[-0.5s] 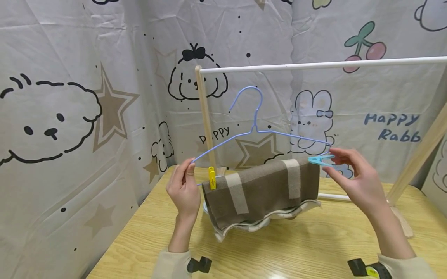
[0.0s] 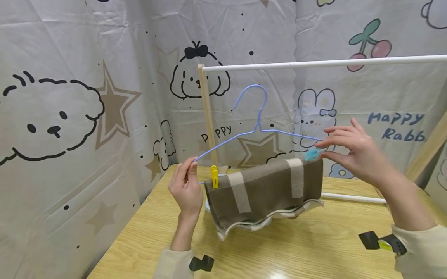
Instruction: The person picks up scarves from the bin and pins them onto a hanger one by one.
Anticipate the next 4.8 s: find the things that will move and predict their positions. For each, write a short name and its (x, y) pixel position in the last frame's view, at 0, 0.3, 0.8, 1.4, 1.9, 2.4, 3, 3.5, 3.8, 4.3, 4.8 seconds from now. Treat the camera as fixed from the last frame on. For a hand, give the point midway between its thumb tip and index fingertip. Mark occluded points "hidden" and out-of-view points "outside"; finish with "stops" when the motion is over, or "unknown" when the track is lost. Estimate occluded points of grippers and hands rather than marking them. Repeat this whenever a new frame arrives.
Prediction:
blue wire hanger: (258, 129) (262, 133) (263, 132) (267, 133) (270, 117) (289, 110) (315, 98) (344, 90) (357, 87) (370, 73) (353, 92)
brown scarf with cream stripes: (265, 193) (268, 195) (268, 197) (272, 196) (275, 188) (291, 189) (305, 185) (330, 178) (342, 173) (353, 161) (349, 169)
light blue clothespin: (314, 153) (314, 159) (312, 165) (316, 160) (324, 154) (346, 160) (370, 161) (402, 159) (412, 156) (420, 140) (402, 148)
yellow clothespin: (215, 177) (218, 178) (219, 179) (221, 179) (219, 165) (230, 154) (244, 139) (272, 128) (286, 121) (306, 106) (305, 121)
left hand: (197, 159) (199, 160) (200, 161) (203, 161) (203, 146) (199, 141) (211, 150) stops
right hand: (312, 153) (314, 156) (311, 163) (321, 149) (332, 137) (360, 139) (392, 140) (425, 135) (438, 133) outside (420, 130)

